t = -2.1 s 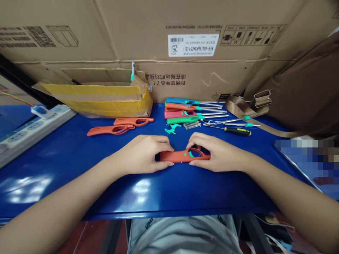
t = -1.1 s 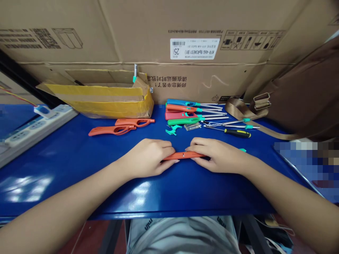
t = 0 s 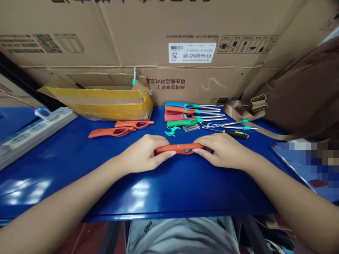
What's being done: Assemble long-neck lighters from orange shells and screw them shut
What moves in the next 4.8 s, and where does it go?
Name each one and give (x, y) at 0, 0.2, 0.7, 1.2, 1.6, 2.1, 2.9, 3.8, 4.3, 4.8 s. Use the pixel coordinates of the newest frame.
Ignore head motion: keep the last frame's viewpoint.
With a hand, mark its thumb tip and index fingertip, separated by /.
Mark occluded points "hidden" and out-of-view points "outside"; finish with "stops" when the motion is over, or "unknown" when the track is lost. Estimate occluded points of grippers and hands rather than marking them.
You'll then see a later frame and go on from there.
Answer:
orange long-neck lighter: (182, 149) (184, 147) (182, 156) (183, 151) (183, 151) (166, 133) (177, 145) (177, 143) (179, 144) (186, 144)
left hand: (176, 153)/(167, 159) (179, 143)/(176, 159) (182, 165)/(182, 164) (178, 161)/(177, 160) (176, 158)/(174, 155) (162, 138)/(149, 142) (174, 151)/(162, 153) (176, 151)/(163, 157) (177, 149)/(165, 155) (171, 152)/(174, 143)
right hand: (194, 152)/(192, 148) (191, 158)/(185, 142) (188, 161)/(183, 156) (194, 158)/(194, 157) (193, 157)/(197, 158) (202, 138)/(198, 130) (191, 150)/(189, 148) (196, 144)/(192, 145) (195, 147)/(193, 147) (205, 143)/(210, 145)

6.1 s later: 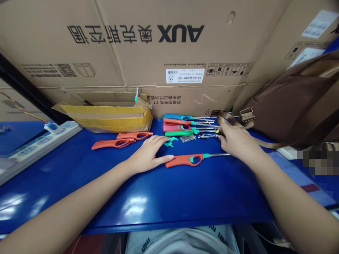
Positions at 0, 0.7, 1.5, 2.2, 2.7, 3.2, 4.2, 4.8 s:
black and yellow screwdriver: (218, 131) (194, 139) (193, 146) (193, 145) (192, 145) (192, 143) (205, 140) (205, 141)
teal plastic trigger piece: (168, 144) (168, 144) (168, 146) (164, 149) (160, 149) stops
left hand: (173, 157)/(172, 141) (174, 152)/(173, 137) (167, 151)/(170, 145) (163, 150)/(167, 150) (155, 146)/(161, 150) (167, 159)/(167, 156) (180, 162)/(179, 157) (177, 157)/(179, 159)
right hand: (220, 136)/(219, 133) (195, 142)/(193, 143) (192, 147)/(188, 145) (193, 145)/(190, 143) (190, 147)/(188, 144) (192, 144)/(191, 140) (206, 130)/(211, 133) (205, 132)/(212, 134)

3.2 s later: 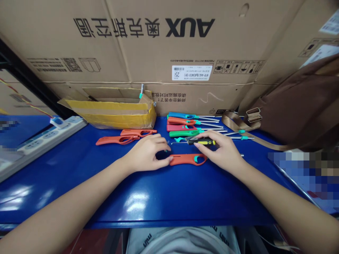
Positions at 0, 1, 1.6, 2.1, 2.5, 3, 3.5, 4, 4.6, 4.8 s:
orange long-neck lighter: (191, 159) (191, 159) (191, 159) (191, 159) (191, 159) (191, 159) (191, 159) (191, 159) (191, 159) (200, 164)
black and yellow screwdriver: (198, 142) (212, 139) (212, 140) (213, 141) (213, 143) (212, 145) (212, 145) (212, 145) (210, 142) (213, 133)
tiny metal screw: hidden (180, 152) (181, 153) (182, 156) (182, 161) (182, 162) (182, 162) (182, 163) (181, 163) (183, 156)
left hand: (171, 157)/(171, 154) (184, 160)/(184, 155) (182, 156)/(183, 157) (182, 158)/(183, 159) (182, 163)/(184, 167) (182, 164)/(184, 168) (182, 165)/(184, 168) (182, 166)/(184, 169) (181, 165)/(183, 169) (184, 175)/(186, 160)
right hand: (197, 143)/(197, 139) (213, 129)/(218, 132) (212, 131)/(219, 134) (212, 131)/(218, 134) (213, 132)/(218, 135) (211, 133)/(216, 137) (211, 133)/(215, 138) (211, 133)/(215, 138) (207, 139)/(207, 131) (210, 130)/(212, 122)

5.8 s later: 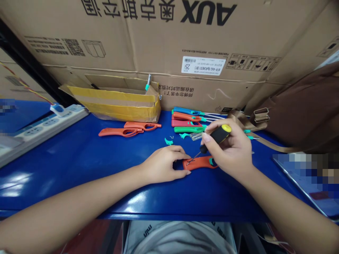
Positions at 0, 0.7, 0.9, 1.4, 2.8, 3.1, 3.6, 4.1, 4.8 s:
black and yellow screwdriver: (212, 139) (210, 141) (209, 143) (207, 143) (208, 142) (207, 148) stops
right hand: (202, 135)/(208, 132) (198, 142)/(203, 126) (202, 147)/(203, 125) (209, 144)/(200, 123) (212, 143)/(201, 123) (213, 150)/(199, 134) (208, 149)/(202, 137) (212, 148)/(199, 134) (207, 150)/(200, 139)

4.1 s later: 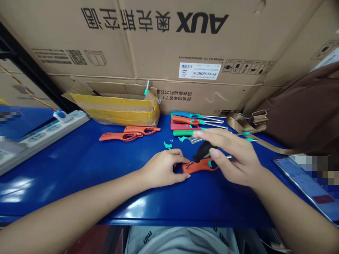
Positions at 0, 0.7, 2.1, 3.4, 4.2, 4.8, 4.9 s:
orange long-neck lighter: (202, 166) (199, 166) (198, 163) hidden (195, 165) (201, 161) (201, 161)
black and yellow screwdriver: (203, 151) (205, 151) (204, 146) (195, 163) (203, 150) (225, 131) (221, 132)
right hand: (208, 151)/(195, 138) (204, 153)/(197, 143) (205, 149)/(194, 133) (195, 166)/(182, 153) (202, 155)/(191, 137) (218, 129)/(212, 120) (214, 134)/(210, 123)

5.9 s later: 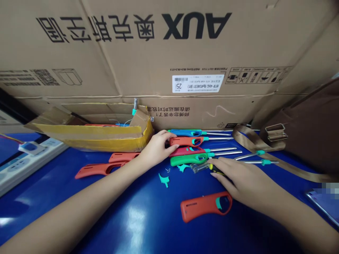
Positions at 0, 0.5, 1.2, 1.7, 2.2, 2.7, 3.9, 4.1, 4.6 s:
left hand: (176, 145)/(177, 139) (177, 165)/(174, 160) (173, 162)/(175, 153) (172, 153)/(173, 147) (175, 149)/(175, 150) (169, 142)/(173, 139) (182, 133)/(181, 131) (180, 135)/(179, 128) (172, 135)/(175, 127)
right hand: (217, 171)/(209, 165) (214, 169)/(206, 159) (213, 170)/(204, 159) (210, 171)/(203, 156) stops

